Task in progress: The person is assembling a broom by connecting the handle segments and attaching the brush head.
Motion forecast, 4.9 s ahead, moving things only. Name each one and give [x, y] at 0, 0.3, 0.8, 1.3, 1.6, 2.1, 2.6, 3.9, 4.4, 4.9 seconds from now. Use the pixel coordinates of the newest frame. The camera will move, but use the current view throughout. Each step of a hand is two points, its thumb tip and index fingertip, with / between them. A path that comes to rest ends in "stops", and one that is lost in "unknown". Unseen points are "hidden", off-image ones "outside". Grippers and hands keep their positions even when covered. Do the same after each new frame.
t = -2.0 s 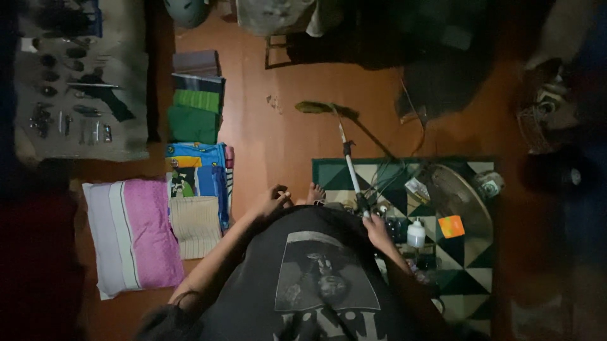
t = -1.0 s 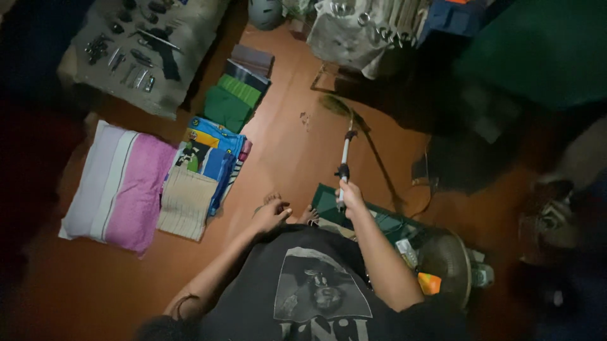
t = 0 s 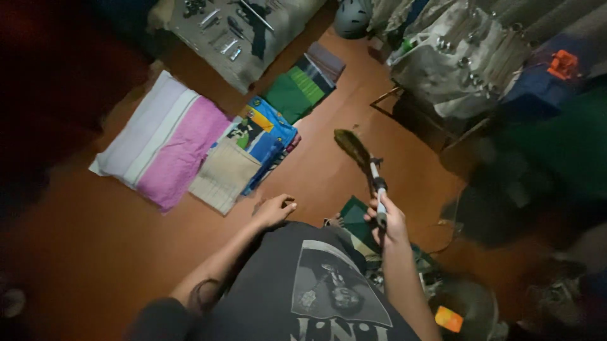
broom with telescopic handle and yellow-green head: [374, 168] [331, 184] [306, 197] [294, 195] [225, 221] outside outside outside outside outside
left hand: [295, 205]/[290, 199] [270, 193]/[268, 189] [267, 201]/[266, 195] [228, 231]/[230, 221] [200, 268]/[194, 217] outside outside outside outside outside
right hand: [383, 195]/[374, 195] [348, 213]/[338, 212] [299, 220]/[300, 219] [290, 224]/[294, 210] [241, 234]/[237, 222] [29, 287]/[15, 253] outside outside outside [31, 281]/[45, 273]

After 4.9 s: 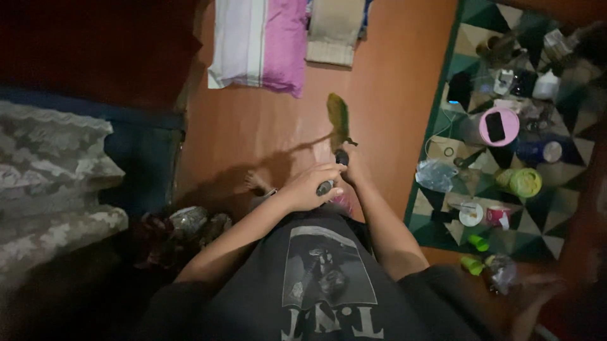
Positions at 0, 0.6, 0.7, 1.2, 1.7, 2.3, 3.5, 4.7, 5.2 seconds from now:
broom with telescopic handle and yellow-green head: [342, 152] [413, 146] [412, 143] [436, 118] [466, 89] [493, 31] outside outside outside
left hand: [340, 193]/[335, 186] [398, 207]/[406, 181] [391, 199]/[402, 172] [366, 150]/[364, 145] [419, 107]/[415, 105] [462, 43]/[453, 52] outside outside outside
right hand: [338, 158]/[339, 150] [392, 172]/[392, 162] [398, 171]/[398, 161] [420, 161]/[422, 150] [460, 136]/[459, 125] [486, 84]/[482, 77] outside outside outside

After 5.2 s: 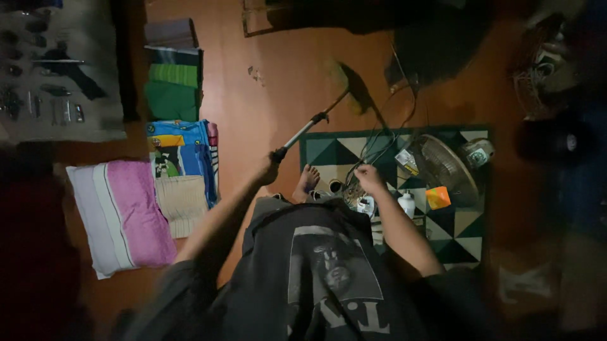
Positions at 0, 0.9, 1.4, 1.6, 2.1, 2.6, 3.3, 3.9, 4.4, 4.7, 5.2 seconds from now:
broom with telescopic handle and yellow-green head: [314, 121] [197, 257] [216, 327] [218, 302] [204, 205] [209, 120] [323, 91] [279, 141] [195, 212] [161, 317] [179, 309]
left hand: [278, 167]/[281, 160] outside/[189, 330] outside outside [221, 248]/[204, 241] [219, 167]/[210, 155] [299, 126]/[299, 106] [241, 204]/[239, 183] [163, 305]/[167, 287] outside outside
right hand: [352, 172]/[356, 170] [224, 270]/[214, 268] [246, 288]/[238, 295] [248, 268]/[239, 273] [233, 183]/[223, 190] [219, 114]/[222, 120] [323, 97]/[325, 99] [277, 158]/[271, 153] [220, 214]/[209, 212] [203, 299]/[181, 303] [205, 282]/[211, 281]

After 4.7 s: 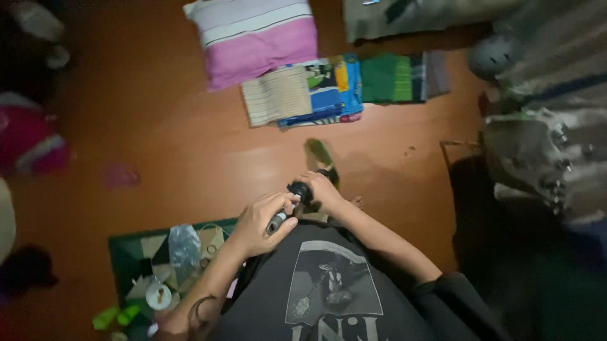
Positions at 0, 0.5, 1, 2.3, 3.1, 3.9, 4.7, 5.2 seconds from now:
broom with telescopic handle and yellow-green head: [308, 188] [287, 182] [367, 173] [437, 267] [360, 167] [365, 182] [455, 319] [446, 277]
left hand: [294, 224]/[287, 213] [301, 221]/[294, 214] [365, 210]/[361, 203] [407, 247]/[431, 251] [326, 198]/[332, 185] [351, 211]/[360, 204] [420, 299]/[439, 304] [413, 268]/[426, 267]
right hand: [300, 205]/[294, 185] [290, 187]/[288, 190] [367, 171]/[363, 177] [419, 254]/[423, 249] [331, 187]/[338, 171] [354, 191]/[359, 182] [429, 289]/[431, 287] [418, 257]/[424, 255]

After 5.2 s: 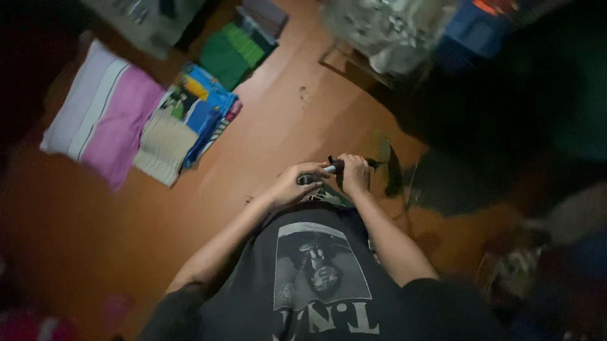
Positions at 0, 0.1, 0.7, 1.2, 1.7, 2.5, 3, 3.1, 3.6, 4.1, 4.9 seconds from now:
broom with telescopic handle and yellow-green head: [357, 165] [341, 162] [189, 237] [200, 209] [258, 150] [288, 173] [273, 173] [273, 175] [254, 170] [194, 155] [294, 178]
left hand: [319, 188]/[327, 177] [298, 190]/[303, 180] [189, 287]/[186, 285] [204, 240]/[205, 237] [253, 188]/[252, 179] [257, 210]/[263, 198] [247, 206]/[251, 196] [245, 208]/[250, 197] [211, 203]/[217, 195] [169, 186]/[172, 181] [242, 202]/[253, 195]
right hand: [336, 169]/[339, 163] [310, 172]/[318, 162] [217, 246]/[199, 242] [221, 214]/[219, 207] [264, 148]/[263, 150] [277, 178]/[281, 174] [259, 182]/[270, 175] [264, 179]/[269, 177] [245, 173]/[248, 169] [203, 160]/[201, 153] [277, 180]/[282, 174]

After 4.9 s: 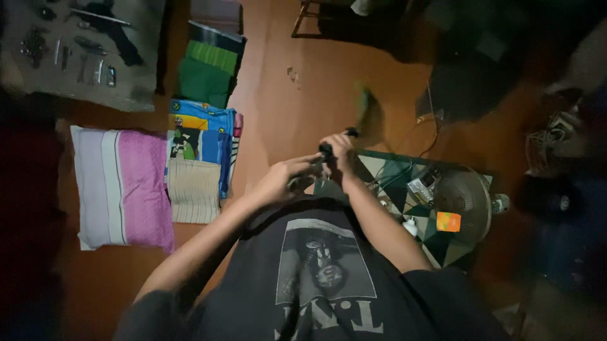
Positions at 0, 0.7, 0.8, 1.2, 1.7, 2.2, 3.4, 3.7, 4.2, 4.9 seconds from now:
broom with telescopic handle and yellow-green head: [341, 138] [334, 148] [319, 148] [234, 201] [226, 174] [275, 137] [298, 155] [261, 171] [248, 158] [242, 132]
left hand: [311, 184]/[318, 172] [300, 187]/[305, 170] [286, 193]/[288, 182] [248, 263]/[242, 258] [242, 216]/[237, 213] [272, 180]/[273, 168] [275, 209]/[275, 196] [255, 232]/[252, 221] [233, 214]/[228, 201] [205, 181]/[204, 168]
right hand: [321, 151]/[323, 143] [312, 159]/[316, 150] [299, 164]/[297, 155] [256, 221]/[237, 216] [246, 182]/[231, 180] [275, 135]/[276, 144] [285, 174]/[283, 164] [268, 186]/[255, 181] [263, 169]/[259, 161] [246, 122]/[242, 131]

